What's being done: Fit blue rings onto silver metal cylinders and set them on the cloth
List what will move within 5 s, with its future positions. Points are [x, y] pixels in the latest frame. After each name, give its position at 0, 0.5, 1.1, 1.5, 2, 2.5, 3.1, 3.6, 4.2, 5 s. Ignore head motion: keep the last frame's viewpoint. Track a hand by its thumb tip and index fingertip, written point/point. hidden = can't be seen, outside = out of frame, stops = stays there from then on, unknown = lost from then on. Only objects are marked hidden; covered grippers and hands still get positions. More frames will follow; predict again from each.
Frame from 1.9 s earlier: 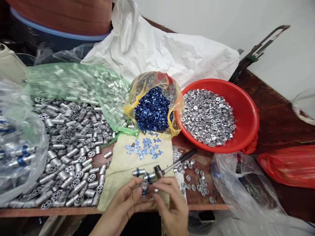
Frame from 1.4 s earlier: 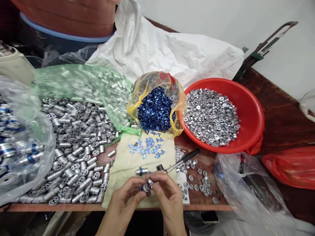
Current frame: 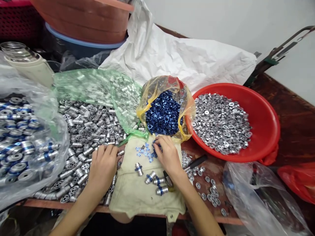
silver cylinder with blue ring: [120, 153] [146, 190] [157, 193] [156, 193] [156, 193] [156, 187] [157, 191] [163, 209] [156, 194] [154, 194]
left hand: [118, 155]/[119, 154] [140, 193]/[150, 187] [153, 198]/[157, 189] [154, 197]/[156, 188] [154, 197]/[155, 188] [159, 192]/[161, 184] [150, 198]/[157, 186] [149, 200]/[158, 189] [158, 198]/[159, 192] [157, 198]/[156, 190]
right hand: [156, 144]/[153, 147] [148, 193]/[143, 185] [197, 177]/[195, 176] [202, 176]/[200, 168] [198, 180]/[192, 171] [170, 192]/[168, 182] [164, 195]/[160, 187] [157, 218]/[161, 208] [200, 177]/[199, 172] [162, 192]/[159, 191]

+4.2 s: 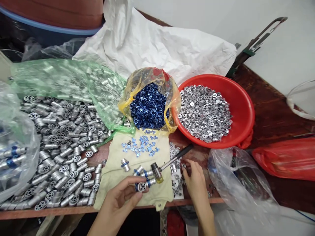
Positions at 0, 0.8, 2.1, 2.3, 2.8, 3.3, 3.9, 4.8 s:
silver cylinder with blue ring: [142, 187] [140, 188] [139, 168] stops
silver cylinder with blue ring: hidden hidden hidden hidden hidden [91, 151] [136, 182] [137, 186]
left hand: [143, 190]/[145, 184] [142, 191]/[143, 184] [131, 175]/[135, 160] [104, 153]/[105, 142] [95, 149]/[101, 143] [90, 158]/[91, 147] [132, 180]/[131, 171] [131, 188]/[140, 173]
right hand: [186, 166]/[186, 161] [147, 184]/[144, 184] [144, 124]/[140, 121] [146, 126]/[140, 124] [152, 144]/[145, 137] [149, 145]/[145, 145] [143, 177]/[138, 178] [141, 182]/[136, 183]

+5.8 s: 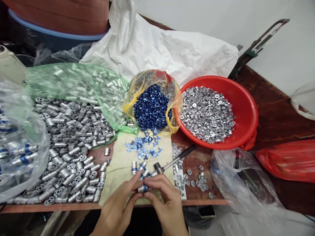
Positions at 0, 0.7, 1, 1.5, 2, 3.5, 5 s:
silver cylinder with blue ring: [143, 189] [151, 192] [148, 193] [141, 188] [146, 187] [146, 201] [143, 187]
left hand: [136, 192]/[140, 173] [149, 192]/[148, 194] [145, 193]/[147, 196] [137, 190]/[139, 187] [144, 188]/[143, 185] [142, 200]/[145, 193] [143, 189]/[145, 187]
right hand: [145, 191]/[144, 185] [157, 195]/[154, 191] [152, 196]/[150, 193] [184, 174]/[184, 167] [160, 186]/[157, 175] [144, 204]/[144, 195] [151, 185]/[146, 183]

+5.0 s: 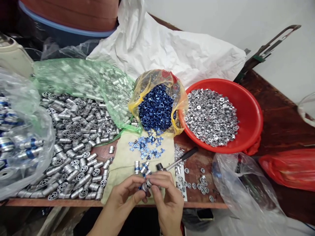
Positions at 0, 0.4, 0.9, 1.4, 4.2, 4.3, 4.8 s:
silver cylinder with blue ring: [146, 187] [143, 189] [131, 185] stops
blue ring: hidden hidden [154, 155] [144, 146] [140, 193] stops
smartphone: hidden hidden hidden hidden [242, 229] [221, 210] [221, 218]
left hand: [147, 189]/[149, 187] [145, 192]/[145, 193] [123, 170]/[120, 159] [116, 163]/[114, 162] [216, 214]/[229, 212] [205, 193]/[221, 197] [205, 198]/[214, 202]
right hand: [154, 185]/[150, 183] [143, 194]/[143, 178] [158, 158]/[153, 153] [143, 149]/[140, 153] outside outside/[223, 226] [243, 223]/[236, 206]

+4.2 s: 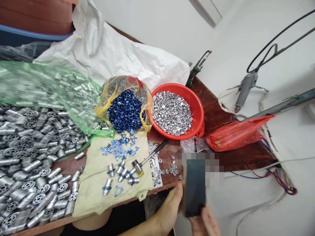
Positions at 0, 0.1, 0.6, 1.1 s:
smartphone: [195, 187] [182, 180] [184, 185] [177, 178]
left hand: [177, 182]/[187, 179] [170, 171]/[182, 171] [171, 174]/[179, 176] [166, 168]/[173, 167]
right hand: [199, 206]/[194, 197] [190, 200]/[186, 191] [195, 182]/[193, 174] [178, 190]/[184, 173]

